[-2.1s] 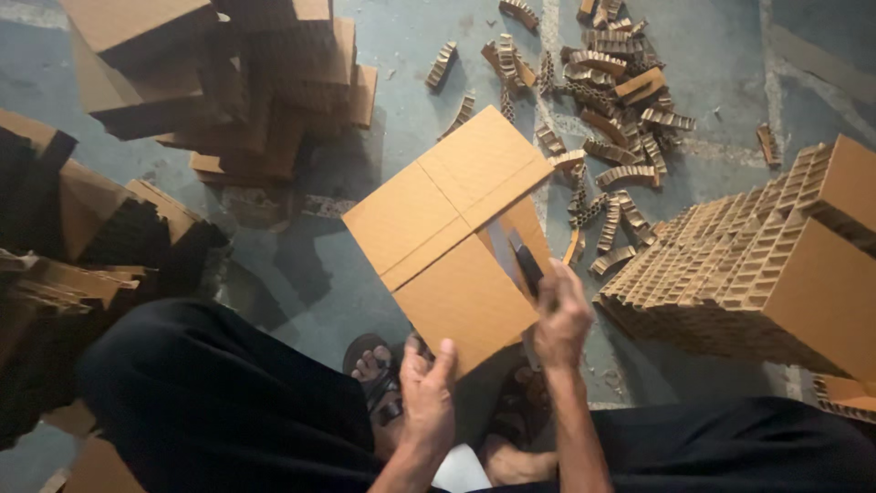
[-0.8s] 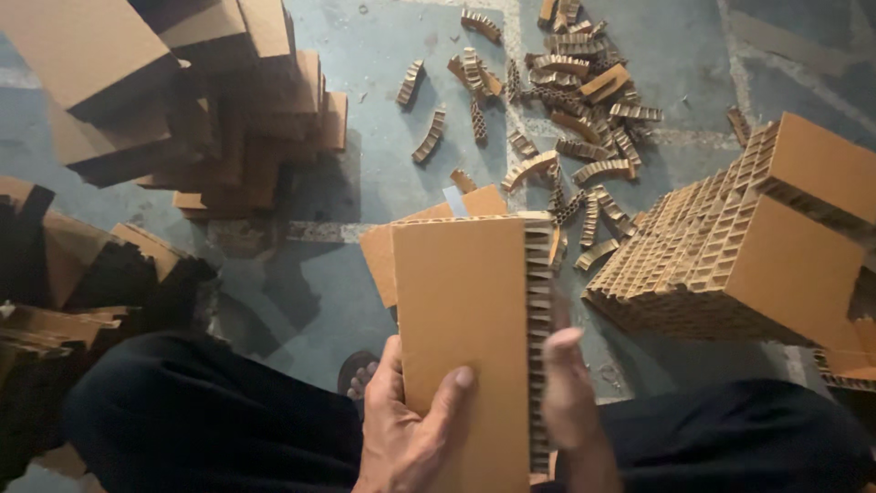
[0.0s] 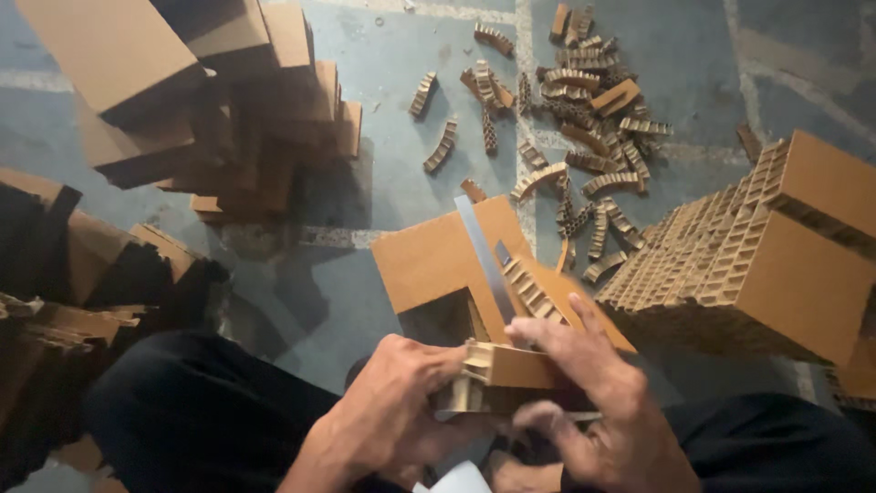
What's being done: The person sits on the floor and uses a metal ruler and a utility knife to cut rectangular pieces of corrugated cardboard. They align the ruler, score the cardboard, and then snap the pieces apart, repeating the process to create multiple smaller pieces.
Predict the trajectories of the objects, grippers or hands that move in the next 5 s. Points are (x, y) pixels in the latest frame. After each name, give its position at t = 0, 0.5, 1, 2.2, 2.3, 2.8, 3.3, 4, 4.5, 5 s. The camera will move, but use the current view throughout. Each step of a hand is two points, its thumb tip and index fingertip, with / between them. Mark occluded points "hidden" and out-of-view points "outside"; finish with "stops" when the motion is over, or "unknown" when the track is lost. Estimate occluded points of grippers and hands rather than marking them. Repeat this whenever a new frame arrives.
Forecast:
scored, folding L-shaped honeycomb cardboard piece: (513, 363) (510, 356) (507, 366) (524, 346) (510, 341) (499, 345) (516, 329) (428, 352) (419, 343) (411, 329)
narrow honeycomb cardboard strip: (513, 367) (515, 354) (512, 339) (540, 321) (544, 303) (511, 277) (705, 135) (560, 169) stops
short honeycomb cardboard strip: hidden hidden hidden hidden hidden hidden hidden (527, 343) (510, 324) (522, 323)
left hand: (492, 426)/(497, 374) (508, 430)/(511, 379) (493, 405)/(518, 378) (488, 368)/(507, 333) (492, 381)/(509, 341) (503, 394)/(512, 349) (488, 374)/(493, 329) (474, 442)/(480, 389) (457, 428)/(459, 402) (449, 412)/(454, 392)
right hand: (516, 409)/(519, 330) (493, 356)/(500, 341) (507, 332)/(508, 323) (527, 290)/(528, 278) (532, 300)/(537, 290) (540, 340)/(541, 308) (635, 246)/(669, 219) (525, 357)/(540, 330) (507, 324)/(497, 331) (515, 352)/(513, 322)

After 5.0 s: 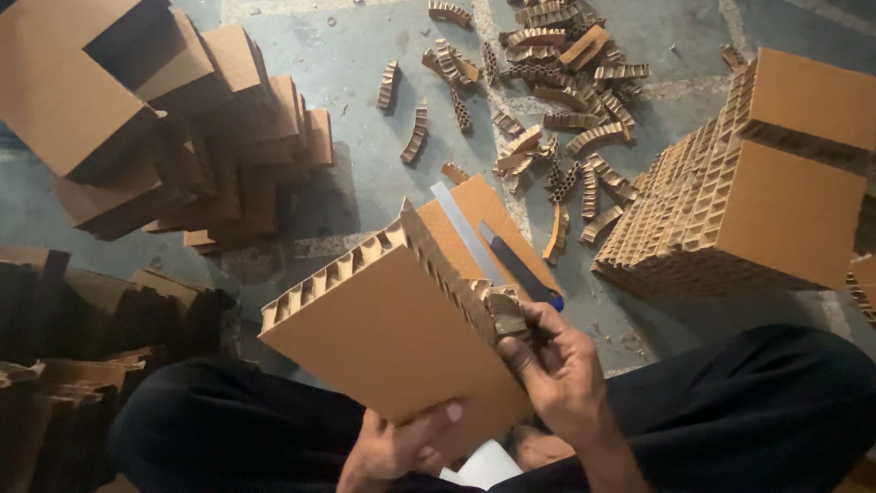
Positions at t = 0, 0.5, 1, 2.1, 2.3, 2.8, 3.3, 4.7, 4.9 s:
scored, folding L-shaped honeycomb cardboard piece: (400, 336) (377, 332) (371, 394) (468, 350) (454, 352) (454, 366) (446, 333) hidden hidden
flat L-shaped honeycomb cardboard piece: (458, 226) (458, 226) (458, 226) (458, 226) (458, 226) (458, 226) (458, 226) (458, 226) (448, 248)
short honeycomb cardboard strip: (506, 312) (536, 289) (623, 268) hidden hidden hidden hidden hidden hidden
short honeycomb cardboard strip: hidden hidden hidden (477, 380) (463, 379) (491, 363) (591, 304) hidden hidden
left hand: (452, 411)/(456, 389) (442, 407)/(441, 383) (452, 427)/(443, 385) (455, 391)/(446, 373) (473, 384)/(440, 380) (497, 426)/(479, 399) (461, 410)/(425, 314) (489, 266)/(461, 190) (431, 281)/(397, 218)
right hand: (503, 343)/(498, 312) (528, 328)/(517, 297) (573, 283)/(570, 281) (501, 292)/(490, 270) (507, 362)/(506, 328) (485, 383)/(485, 346) (625, 288)/(622, 289) (852, 246)/(861, 222) (839, 244)/(861, 220)

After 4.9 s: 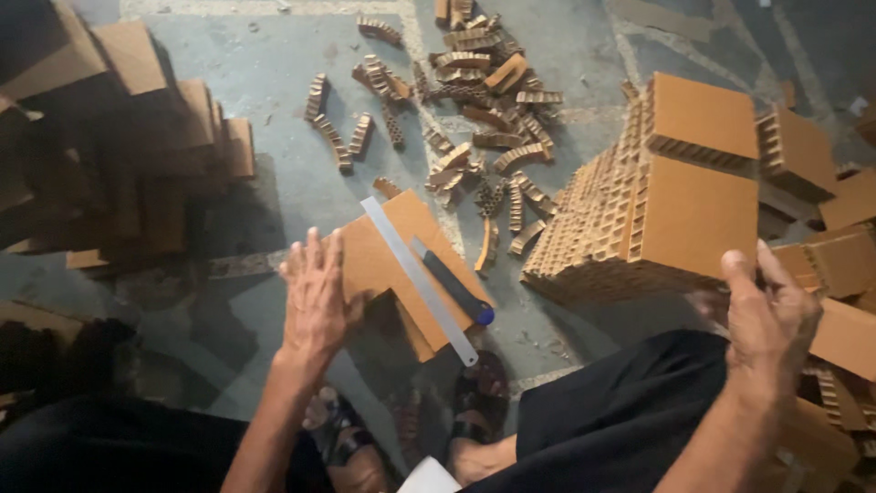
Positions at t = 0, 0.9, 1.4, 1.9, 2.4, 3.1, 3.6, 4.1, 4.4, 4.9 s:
flat L-shaped honeycomb cardboard piece: (390, 260) (379, 256) (382, 254) (382, 254) (375, 247) (373, 248) (362, 248) (393, 262) (375, 243) (308, 279)
metal ruler: (420, 282) (420, 282) (420, 282) (406, 274) (345, 238) (345, 238) (345, 238) (333, 259) (326, 270) (317, 287)
black and blue utility knife: (454, 285) (454, 285) (454, 285) (454, 285) (428, 258) (395, 248) (375, 244) (390, 270) (398, 285) (412, 310)
left hand: (373, 294)/(338, 228) (351, 325)/(321, 230) (333, 296)/(330, 222) (332, 292)/(339, 226) (373, 305)/(338, 220) (370, 303)/(341, 223) (370, 301)/(340, 219) (396, 233)/(400, 201) (395, 237)/(383, 192) (340, 334)/(292, 255)
right hand: (730, 259)/(746, 238) (436, 300)/(472, 255) (433, 372)/(468, 278) (451, 342)/(466, 285) (405, 297)/(415, 264) (404, 260)/(405, 231) (375, 248)/(374, 225) (383, 226)/(391, 207) (394, 246)/(397, 243) (402, 328)/(412, 307)

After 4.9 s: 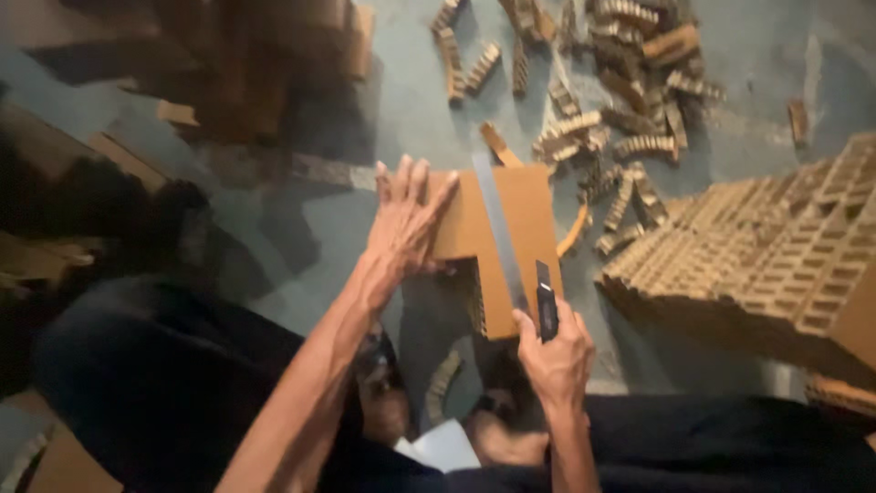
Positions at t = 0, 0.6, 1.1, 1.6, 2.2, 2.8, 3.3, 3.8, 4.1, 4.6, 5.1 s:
flat L-shaped honeycomb cardboard piece: (482, 219) (540, 216) stops
metal ruler: (501, 240) (541, 263) (547, 251) (548, 253) (546, 249) stops
black and blue utility knife: (546, 304) (562, 345) (562, 334) stops
left hand: (451, 276)/(454, 172) (522, 285)/(539, 182) (522, 271)/(546, 167) stops
right hand: (524, 315)/(544, 300) (541, 346)/(547, 333) (538, 335)/(545, 321) stops

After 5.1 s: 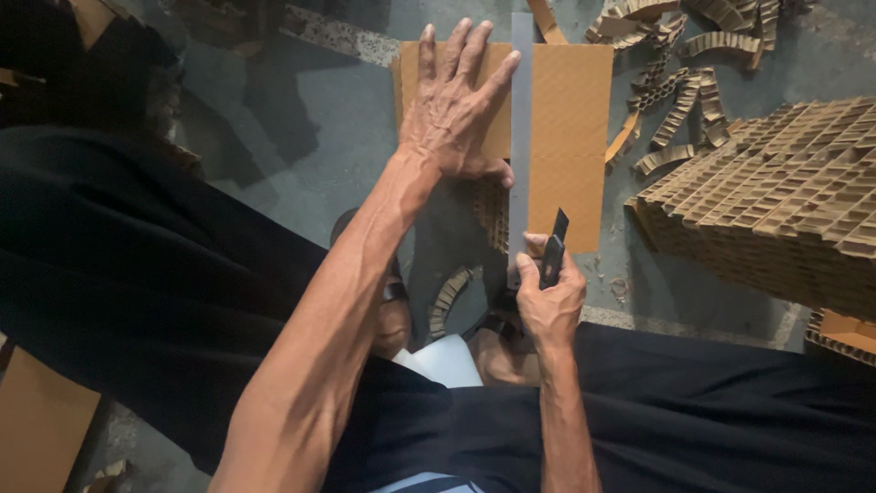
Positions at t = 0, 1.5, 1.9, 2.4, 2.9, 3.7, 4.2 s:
metal ruler: (520, 149) (517, 163) (513, 166) (514, 163) (511, 163) (512, 171) (537, 168)
black and blue utility knife: (553, 252) (549, 190) (540, 98) (538, 83) (539, 129) (541, 340) (582, 291)
left hand: (504, 191)/(514, 50) (495, 191)/(512, 58) (506, 155)/(510, 65) (490, 175)/(510, 61) (489, 187)/(509, 60) (495, 205)/(506, 63) (480, 199)/(487, 54)
right hand: (523, 257)/(529, 240) (548, 201)/(567, 164) (538, 110)/(550, 73) (535, 85)/(538, 52) (539, 145)/(539, 112) (536, 337)/(546, 308) (541, 273)/(552, 288)

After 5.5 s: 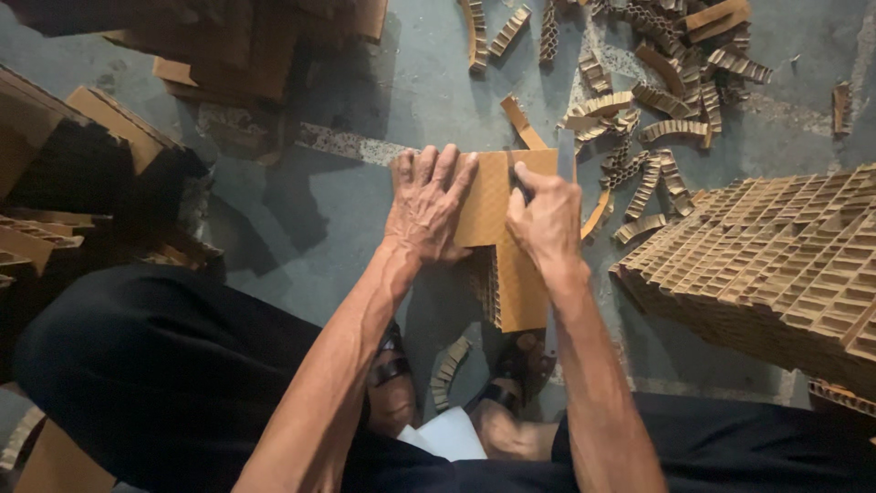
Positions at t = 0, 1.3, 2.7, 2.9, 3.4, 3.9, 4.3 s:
metal ruler: (564, 226) (564, 226) (564, 226) (564, 226) (564, 226) (578, 277) (583, 293)
black and blue utility knife: (520, 185) (531, 353) (501, 196) (499, 194) (504, 217) (561, 362) (565, 374)
left hand: (464, 256)/(471, 155) (465, 251)/(471, 155) (459, 246)/(468, 155) (459, 246)/(469, 154) (458, 239)/(461, 148) (466, 267)/(457, 153) (492, 287)/(424, 189)
right hand: (519, 188)/(518, 165) (530, 360)/(529, 330) (498, 199)/(509, 173) (497, 198)/(507, 172) (507, 224)/(508, 204) (543, 344)/(570, 340) (544, 352)/(553, 343)

